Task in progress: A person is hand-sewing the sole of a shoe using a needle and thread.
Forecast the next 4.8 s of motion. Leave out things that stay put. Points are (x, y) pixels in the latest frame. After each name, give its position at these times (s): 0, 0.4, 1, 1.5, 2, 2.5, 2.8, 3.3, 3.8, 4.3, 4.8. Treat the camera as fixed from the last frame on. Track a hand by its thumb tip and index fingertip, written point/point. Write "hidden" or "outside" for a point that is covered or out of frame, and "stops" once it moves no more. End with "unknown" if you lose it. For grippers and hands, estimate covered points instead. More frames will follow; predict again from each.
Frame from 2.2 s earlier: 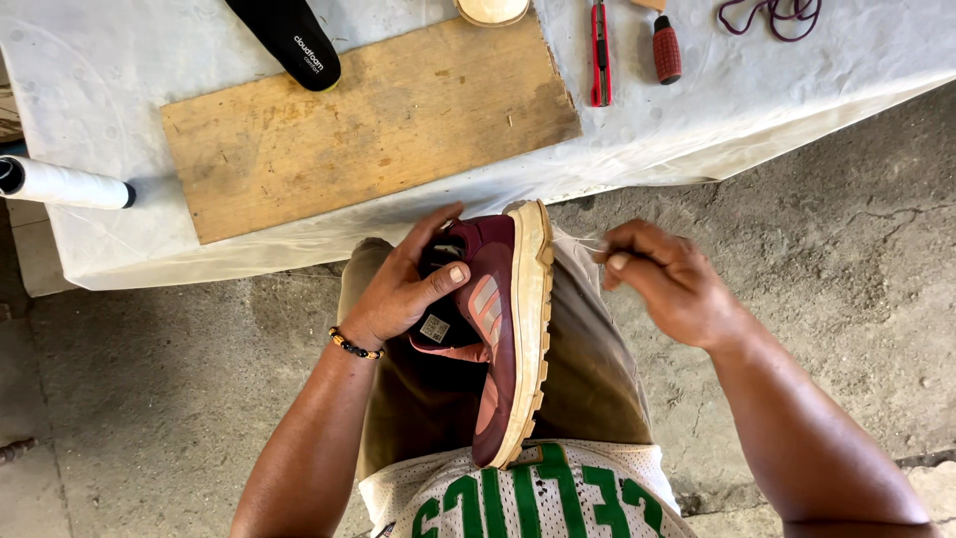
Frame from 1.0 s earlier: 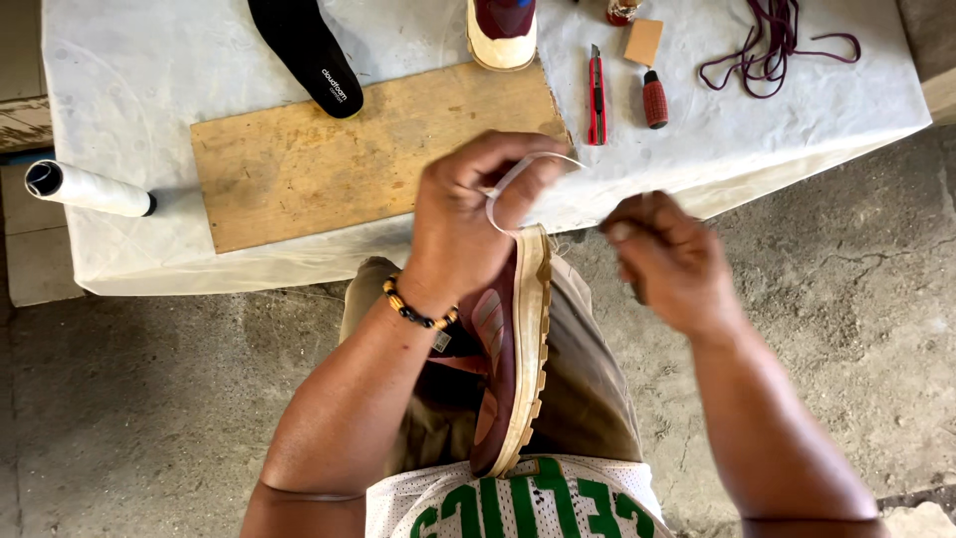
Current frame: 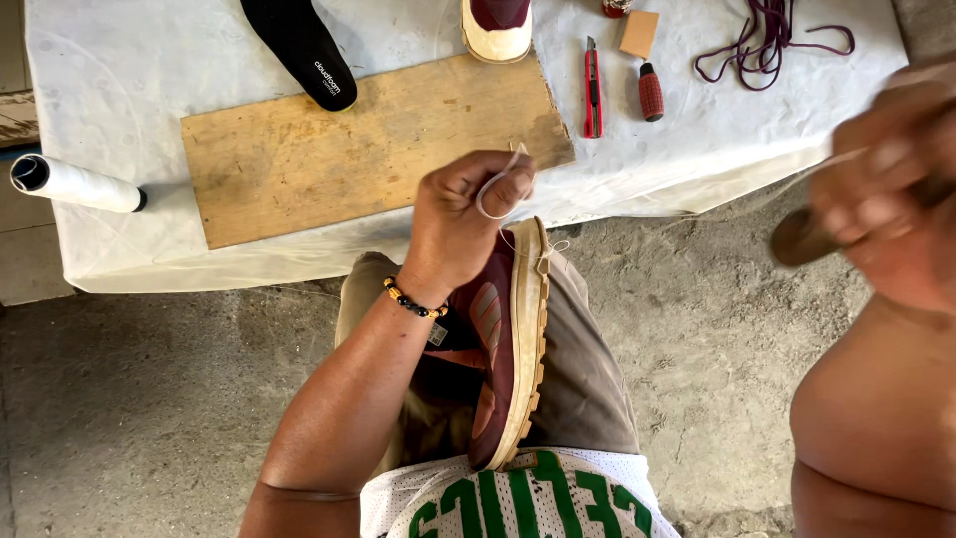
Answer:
wooden-handled sewing awl: (814, 232) (721, 254) (637, 274) (579, 250) (553, 223) (639, 288) (562, 279) (559, 277) (563, 271) (562, 271) (629, 237)
white sewing thread: (496, 191) (555, 244) (546, 236) (546, 236) (544, 238) (579, 242) (556, 244) (413, 270) (451, 254) (426, 251) (566, 236)
left hand: (527, 181)/(532, 173) (489, 228)/(492, 198) (463, 223)/(455, 190) (458, 246)/(470, 223) (471, 257)/(477, 222) (474, 257)/(465, 222) (471, 259)/(462, 243) (392, 266)/(389, 289) (440, 270)/(425, 277) (389, 259)/(372, 281) (426, 249)/(419, 252)
right hand: (915, 181)/(903, 181) (739, 185)/(746, 167) (638, 221)/(624, 221) (562, 248)/(548, 197) (544, 234)/(528, 227) (647, 239)/(627, 245) (535, 272)/(563, 272) (532, 268)/(562, 294) (531, 263)/(564, 283) (522, 269)/(560, 279) (591, 228)/(594, 227)

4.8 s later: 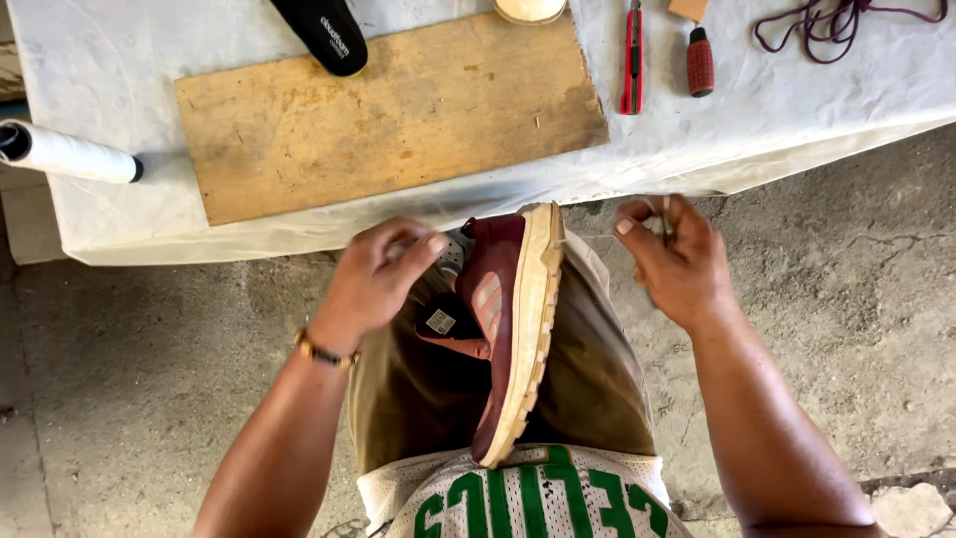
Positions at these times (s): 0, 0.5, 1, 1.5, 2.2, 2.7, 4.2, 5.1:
maroon and pink sneaker: (509, 326) (540, 325) (537, 336) (537, 326) (535, 326) (537, 323) (551, 312) (545, 335)
wooden-handled sewing awl: (665, 236) (594, 255) (591, 281) (636, 268) (649, 283) (646, 280) (620, 247) (626, 261)
left hand: (440, 240)/(432, 241) (549, 275)/(548, 255) (551, 287)/(540, 269) (537, 271)/(532, 261) (528, 278)/(530, 263) (531, 277)/(529, 262) (562, 261)/(520, 270) (494, 269)/(498, 229)
right hand: (623, 224)/(626, 222) (572, 207)/(561, 180) (587, 223)/(570, 199) (632, 287)/(611, 257) (651, 296)/(623, 261) (655, 295)/(624, 262) (617, 256)/(597, 243) (609, 260)/(605, 261)

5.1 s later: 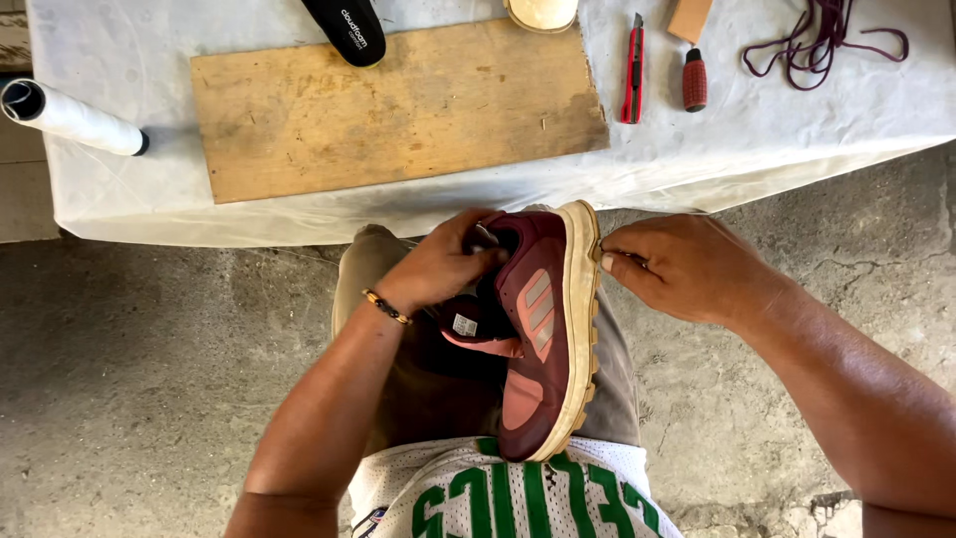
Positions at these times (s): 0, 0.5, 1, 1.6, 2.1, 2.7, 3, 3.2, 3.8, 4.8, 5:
maroon and pink sneaker: (544, 326) (540, 328) (544, 329) (546, 319) (551, 323) (542, 318) (530, 318) (530, 310) (535, 315) stops
wooden-handled sewing awl: (624, 257) (611, 257) (606, 260) (632, 255) (640, 256) (702, 273) (602, 270) (601, 261) (595, 261) (612, 262) (614, 265)
white sewing thread: hidden hidden hidden (593, 249) (599, 245) (653, 233) (598, 249) (439, 225) (586, 247) (579, 238) (580, 242)
left hand: (498, 260)/(503, 222) (490, 242)/(501, 237) (514, 282)/(526, 272) (517, 272)/(531, 255) (524, 266)/(527, 253) (518, 273)/(524, 261) (480, 248)/(478, 258) (382, 225)/(369, 246) (540, 280)/(522, 191) (536, 280)/(524, 199) (536, 280)/(524, 199)
right hand: (609, 255)/(604, 257) (600, 253)/(603, 262) (588, 261)/(615, 276) (590, 256)/(643, 274) (592, 266)/(642, 276) (718, 221)/(697, 249) (554, 270)/(588, 265) (553, 267)/(588, 262) (554, 264)/(580, 280) (601, 260)/(592, 251) (603, 265)/(595, 256)

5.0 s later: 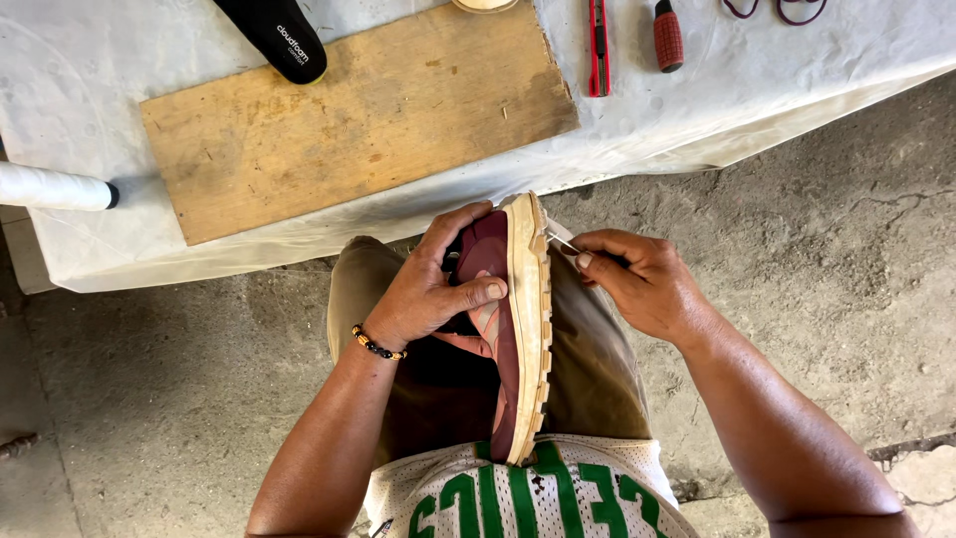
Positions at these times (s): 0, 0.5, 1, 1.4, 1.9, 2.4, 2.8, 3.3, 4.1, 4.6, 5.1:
maroon and pink sneaker: (509, 321) (510, 322) (507, 323) (509, 326) (513, 333) (499, 360) (499, 360) (499, 360) (499, 330) stops
wooden-handled sewing awl: (595, 256) (581, 256) (594, 248) (591, 244) (679, 299) (711, 283) (600, 213) (920, 238) (589, 248) (579, 227) (618, 270)
white sewing thread: (556, 235) (552, 233) (557, 240) (564, 243) (600, 232) (689, 236) (584, 227) (501, 188) (546, 234) (547, 229) (566, 236)
left hand: (507, 287)/(486, 200) (506, 285)/(486, 198) (505, 288)/(484, 201) (506, 289)/(484, 203) (507, 276)/(476, 199) (580, 212)/(576, 219) (568, 188)/(577, 175) (506, 175)/(508, 182) (433, 212)/(461, 200) (427, 264)/(415, 288) (442, 271)/(453, 259)
right hand: (583, 257)/(574, 248) (565, 255)/(555, 249) (579, 245)/(571, 235) (598, 243)/(592, 240) (671, 257)/(629, 255) (679, 283)/(648, 242) (595, 214)/(584, 216) outside (557, 240)/(553, 224) (557, 232)/(548, 221) (604, 247)/(588, 246)

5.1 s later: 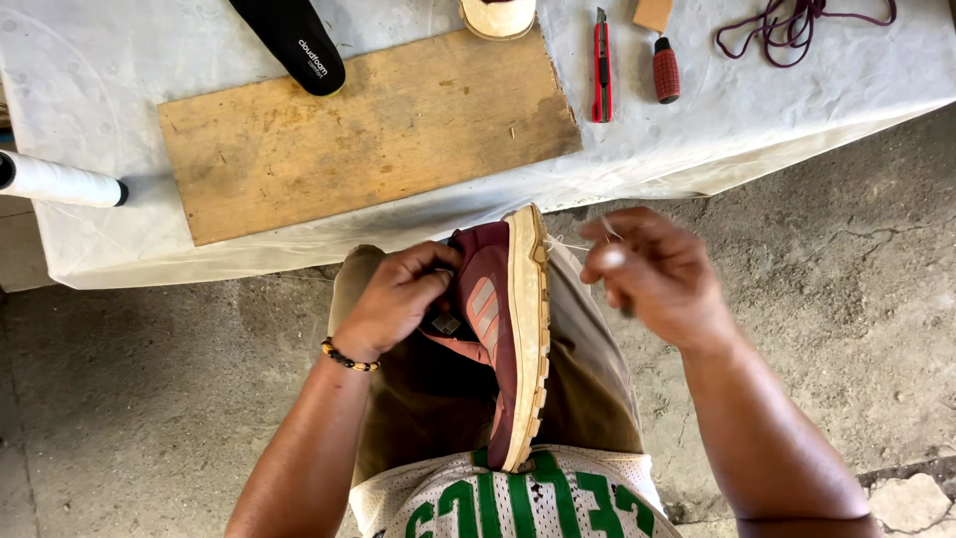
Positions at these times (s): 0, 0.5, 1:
wooden-handled sewing awl: (621, 276) (581, 247) (561, 248)
white sewing thread: (571, 245) (561, 249) (440, 261)
left hand: (448, 276)/(459, 264) (455, 274)/(461, 271) (424, 258)/(402, 287)
right hand: (609, 254)/(593, 254) (530, 261)/(574, 254) (527, 259)/(559, 264)

